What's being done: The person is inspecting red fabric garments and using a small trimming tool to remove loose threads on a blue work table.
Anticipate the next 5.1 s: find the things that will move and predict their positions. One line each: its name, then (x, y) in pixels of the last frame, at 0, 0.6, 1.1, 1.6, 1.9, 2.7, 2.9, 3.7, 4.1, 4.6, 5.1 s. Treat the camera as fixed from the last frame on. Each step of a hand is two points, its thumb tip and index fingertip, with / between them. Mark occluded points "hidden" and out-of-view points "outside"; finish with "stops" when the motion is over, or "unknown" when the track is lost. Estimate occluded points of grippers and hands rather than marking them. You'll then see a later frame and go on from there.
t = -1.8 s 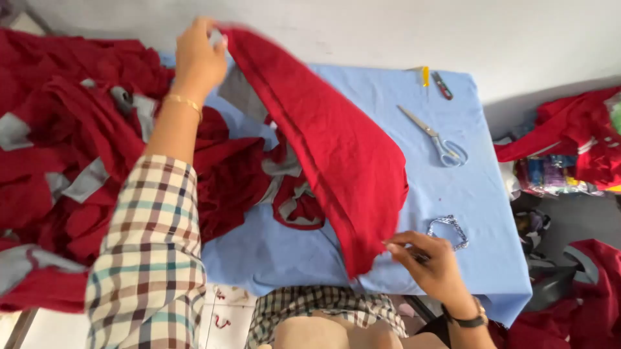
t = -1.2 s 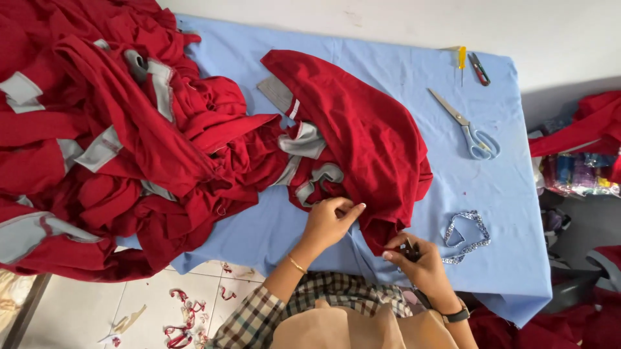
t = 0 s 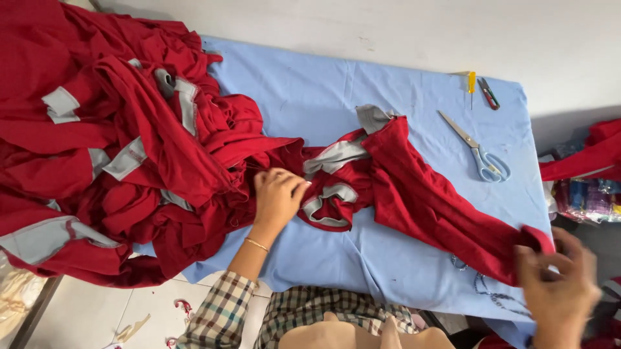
red long-sleeved shirt with grey trim: (388, 189) (407, 216) (409, 195) (371, 167) (375, 178) (448, 188) (455, 156) (421, 208) (419, 209) (421, 205) (422, 205)
black thread snips on patterned lanyard: (553, 271) hidden hidden (505, 145) (362, 231) hidden hidden (444, 226) (440, 235) (381, 217) (397, 219)
left hand: (310, 186)/(305, 185) (329, 287)/(330, 280) (174, 184)/(184, 157) (17, 128)/outside (154, 173)/(131, 124) (173, 92)/(200, 77) (127, 80)/(142, 60) (370, 205)/(360, 179) (354, 195)/(351, 192) (305, 178)/(311, 182) (124, 273)/(123, 281)
right hand: (525, 250)/(552, 243) (535, 213)/(536, 217) (575, 184)/(572, 206) (486, 139)/(487, 138) (360, 232)/(358, 202) unknown

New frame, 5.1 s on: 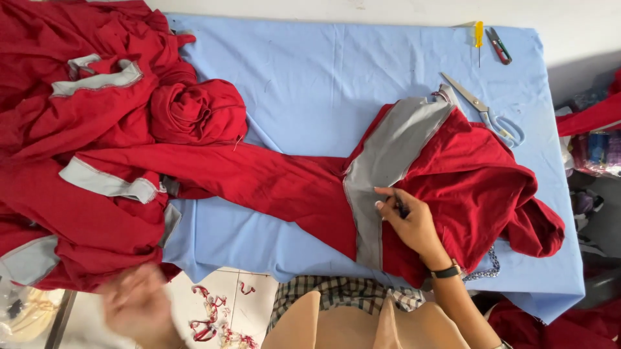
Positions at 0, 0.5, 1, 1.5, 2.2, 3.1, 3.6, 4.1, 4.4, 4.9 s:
red long-sleeved shirt with grey trim: (427, 184) (424, 186) (426, 184) (422, 199) (427, 194) (391, 172) (371, 197) (386, 192) (387, 197) (395, 193)
black thread snips on patterned lanyard: (400, 206) (390, 200) (378, 197) (585, 256) (514, 288) (552, 246) (457, 227) (543, 184) (444, 201) (391, 228)
left hand: (121, 288)/(122, 297) (337, 195)/(318, 171) (305, 168)/(310, 174) (157, 283)/(153, 283) (341, 216)/(355, 216) (245, 149)/(249, 151) (234, 179)/(222, 196) (270, 142)/(260, 121) (328, 228)/(316, 228) (292, 243)/(277, 239)
right hand: (380, 204)/(376, 191) (374, 198)/(370, 191) (379, 191)/(367, 193) (569, 233)/(568, 244) (488, 275)/(489, 285) (516, 244)/(523, 246) (440, 223)/(448, 205) (526, 163)/(540, 151) (432, 186)/(435, 178) (374, 220)/(375, 208)

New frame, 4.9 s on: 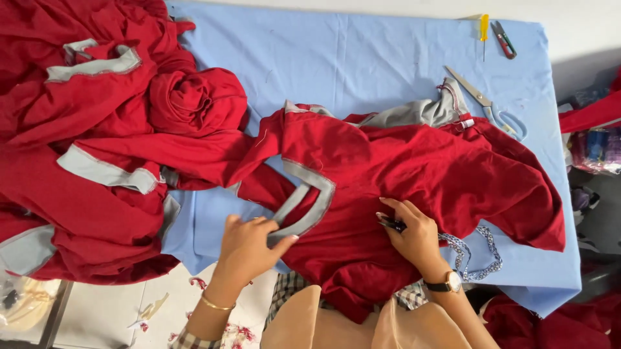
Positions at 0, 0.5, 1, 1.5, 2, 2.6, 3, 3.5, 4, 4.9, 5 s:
black thread snips on patterned lanyard: (393, 224) (391, 222) (393, 219) (342, 193) (338, 191) (365, 184) (364, 184) (321, 176) (327, 176) (460, 195) (462, 195)
left hand: (293, 237)/(278, 232) (355, 194)/(352, 177) (313, 170)/(312, 166) (317, 177)/(315, 174) (319, 180)/(317, 179) (330, 167)/(317, 157) (293, 161)/(295, 160) (300, 167)/(300, 169) (303, 172)/(302, 177) (273, 153)/(259, 134) (271, 134)/(263, 126)
right hand: (376, 216)/(378, 203) (378, 214)/(380, 203) (375, 212)/(378, 201) (329, 195)/(341, 193) (330, 193)/(342, 201) (355, 183)/(357, 189) (353, 183)/(356, 187) (316, 178)/(327, 178) (318, 173)/(328, 177) (455, 190)/(459, 207) (455, 191)/(457, 205)

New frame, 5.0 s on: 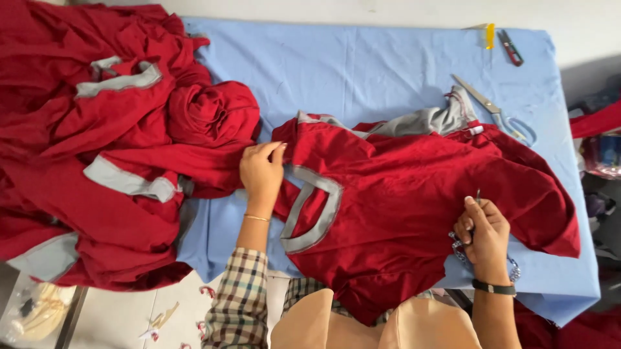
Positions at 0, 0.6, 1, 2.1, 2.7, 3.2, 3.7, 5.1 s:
red long-sleeved shirt with grey trim: (408, 199) (406, 200) (406, 201) (406, 201) (406, 201) (406, 201) (406, 197) (429, 195)
black thread snips on patterned lanyard: (476, 204) (476, 204) (476, 205) (510, 252) (454, 289) (496, 262) (334, 190) (400, 209)
left hand: (285, 146)/(278, 138) (348, 185)/(346, 177) (294, 165)/(301, 165) (392, 267)/(391, 278) (451, 312)/(440, 332) (251, 291)/(253, 287) unknown
right hand: (470, 199)/(472, 213) (469, 199)/(468, 207) (469, 199)/(468, 206) (494, 253)/(505, 271) (443, 284)/(450, 292) (477, 250)/(495, 275) (324, 192)/(327, 180) (390, 196)/(388, 191)

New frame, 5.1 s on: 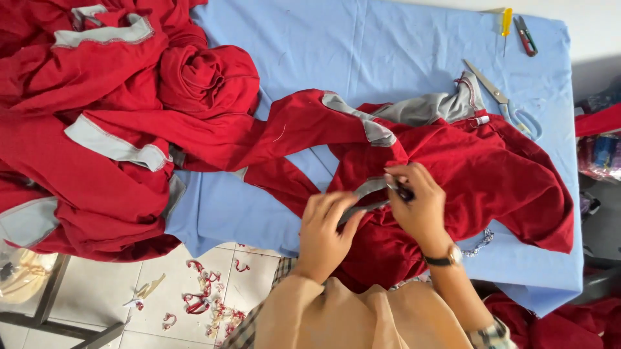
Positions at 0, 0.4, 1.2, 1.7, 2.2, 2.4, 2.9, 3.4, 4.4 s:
black thread snips on patterned lanyard: (401, 190) (398, 184) (400, 195) (392, 194) (392, 196) (391, 195) (378, 203) (376, 199) (394, 197)
left hand: (362, 211)/(356, 200) (356, 198)/(354, 194) (343, 211)/(338, 219) (359, 225)/(360, 233) (366, 200)/(357, 190) (361, 201)/(361, 201) (365, 205)/(361, 209) (370, 211)/(365, 215) (193, 255)/(184, 244)
right hand: (391, 177)/(390, 171) (388, 177)/(388, 169) (383, 187)/(385, 180) (378, 191)/(383, 181) (378, 192)/(385, 182) (378, 193)/(386, 185) (371, 203)/(375, 195) (371, 203)/(376, 193) (389, 189)/(383, 177)

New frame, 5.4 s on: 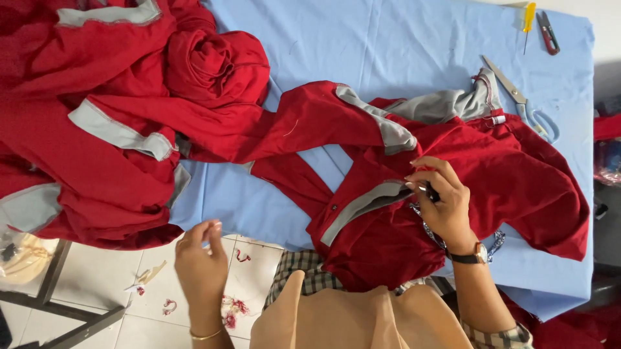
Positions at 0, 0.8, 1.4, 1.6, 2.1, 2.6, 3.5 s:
black thread snips on patterned lanyard: (427, 191) (364, 181) (343, 152) (352, 148) (341, 155) (341, 164) (340, 175)
left hand: (223, 227)/(218, 226) (316, 184)/(325, 186) (301, 175)/(303, 177) (300, 173)/(301, 171) (318, 177)/(312, 167) (312, 172)/(313, 172) (302, 165)/(306, 165)
right hand: (408, 178)/(407, 178) (343, 190)/(343, 161) (329, 176)/(332, 151) (334, 158)/(335, 158) (337, 163)/(329, 152) (336, 169)/(341, 163) (331, 183)/(331, 176)

